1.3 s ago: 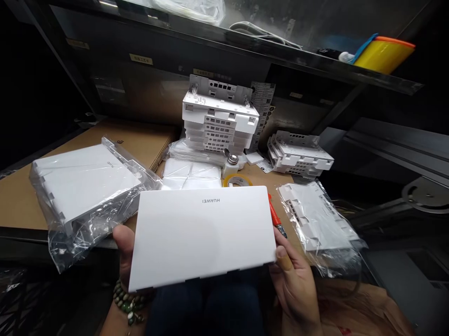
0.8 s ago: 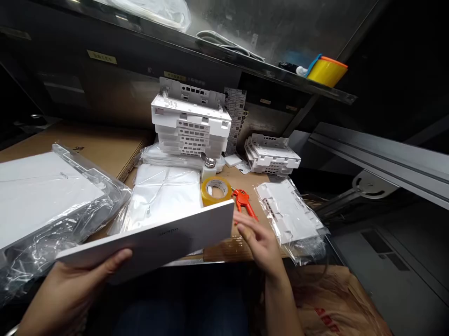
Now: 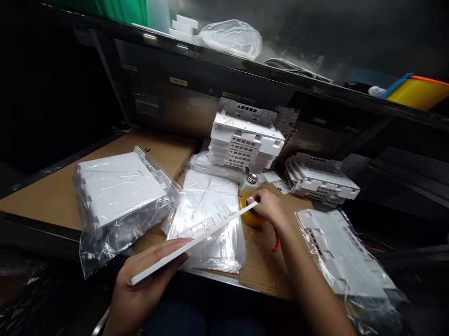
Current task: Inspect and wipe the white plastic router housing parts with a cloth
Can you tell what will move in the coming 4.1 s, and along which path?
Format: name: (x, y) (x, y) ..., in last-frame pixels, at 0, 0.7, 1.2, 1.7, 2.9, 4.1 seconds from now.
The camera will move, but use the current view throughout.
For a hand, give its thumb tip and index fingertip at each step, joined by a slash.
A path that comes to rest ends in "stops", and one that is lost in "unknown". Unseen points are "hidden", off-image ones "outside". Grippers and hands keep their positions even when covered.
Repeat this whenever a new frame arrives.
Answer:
white plastic router housing: (196, 239) (191, 232) (192, 231) (203, 235) (207, 243) (230, 232)
small white wiping cloth: (251, 200) (254, 177) (233, 215) (214, 243) (235, 237) (303, 259)
left hand: (185, 254)/(189, 245) (181, 250)/(183, 240) (184, 253)/(192, 241) (191, 261)/(203, 250) (202, 268)/(209, 261) unknown
right hand: (252, 199)/(253, 201) (257, 176)/(254, 178) (232, 212)/(231, 210) (217, 245)/(214, 244) (245, 234)/(240, 230) (295, 257)/(291, 249)

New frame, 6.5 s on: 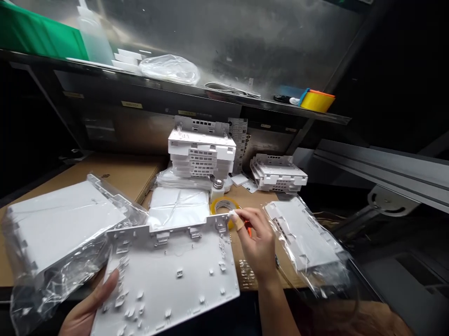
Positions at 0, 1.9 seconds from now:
white plastic router housing: (170, 275) (211, 304)
left hand: (130, 280)/(140, 253) (152, 270)/(173, 267)
right hand: (240, 217)/(235, 212) (257, 272)/(246, 269)

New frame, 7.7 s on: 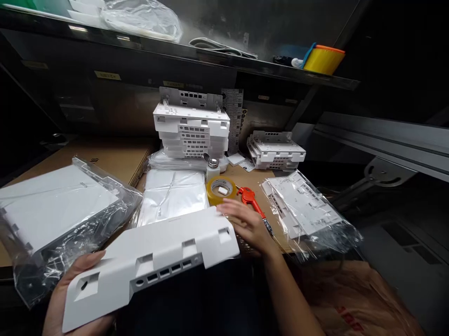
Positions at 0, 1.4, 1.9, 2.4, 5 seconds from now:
white plastic router housing: (151, 261) hidden hidden (161, 234) (165, 230)
small white wiping cloth: (222, 190) (219, 212) (245, 199) (218, 216) (157, 255)
right hand: (226, 217)/(219, 208) (217, 213)/(218, 207) (241, 203)/(242, 196) (220, 220)/(221, 211) (165, 258)/(159, 257)

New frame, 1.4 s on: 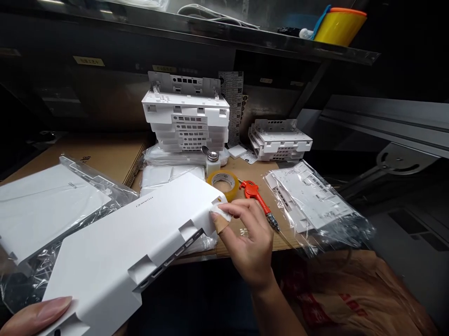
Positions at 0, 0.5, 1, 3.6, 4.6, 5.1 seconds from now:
white plastic router housing: hidden hidden (156, 238) (161, 233) (187, 233) (183, 246)
small white wiping cloth: (221, 212) (250, 196) (220, 216) (151, 266) (251, 212) (257, 218)
right hand: (219, 212)/(219, 206) (245, 200)/(247, 192) (222, 219)/(223, 210) (160, 268)/(152, 268) (251, 211)/(245, 204) (255, 221)/(250, 211)

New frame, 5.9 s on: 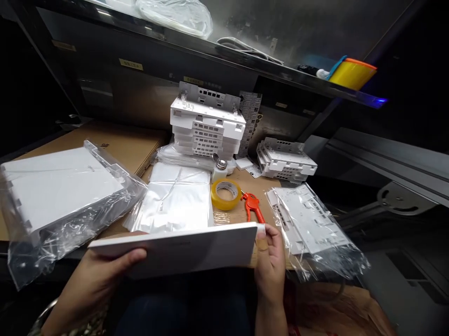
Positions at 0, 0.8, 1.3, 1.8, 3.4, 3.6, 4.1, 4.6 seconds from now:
white plastic router housing: (179, 250) (170, 244) (187, 223) (182, 215) (156, 247) (162, 248) (173, 246) (165, 260)
small white wiping cloth: (260, 231) (244, 225) (222, 234) (211, 246) (234, 202) (229, 195) (194, 197) (141, 199)
left hand: (153, 241)/(146, 234) (159, 263)/(164, 260) (73, 216)/(130, 196) (153, 210)/(172, 205) (97, 239)/(119, 217) (104, 246)/(126, 219) (149, 244)/(135, 213) (161, 240)/(149, 210)
right hand: (261, 232)/(257, 227) (241, 230)/(243, 223) (222, 239)/(222, 230) (213, 250)/(211, 243) (238, 208)/(234, 201) (232, 200)/(229, 194) (200, 202)/(196, 193) (164, 198)/(157, 190)

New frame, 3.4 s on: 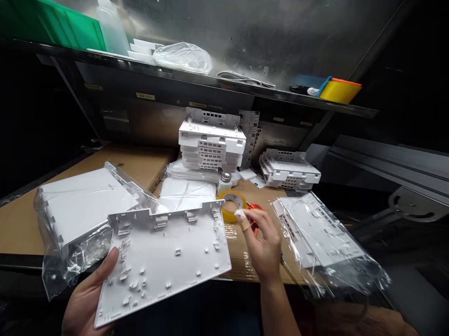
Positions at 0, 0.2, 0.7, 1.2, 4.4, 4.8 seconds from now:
white plastic router housing: (167, 261) (173, 262) (184, 259) (177, 273) (191, 304) (287, 261)
small white wiping cloth: (240, 215) (235, 208) (205, 211) (162, 214) (233, 208) (233, 208)
left hand: (116, 253)/(135, 232) (123, 260)/(141, 234) (163, 257)/(150, 228) (174, 253)/(162, 224) (153, 276)/(168, 287) (186, 253)/(187, 251)
right hand: (243, 220)/(239, 214) (237, 212)/(234, 207) (208, 216)/(205, 208) (178, 213)/(172, 206) (253, 275)/(232, 271) (326, 274)/(306, 261)

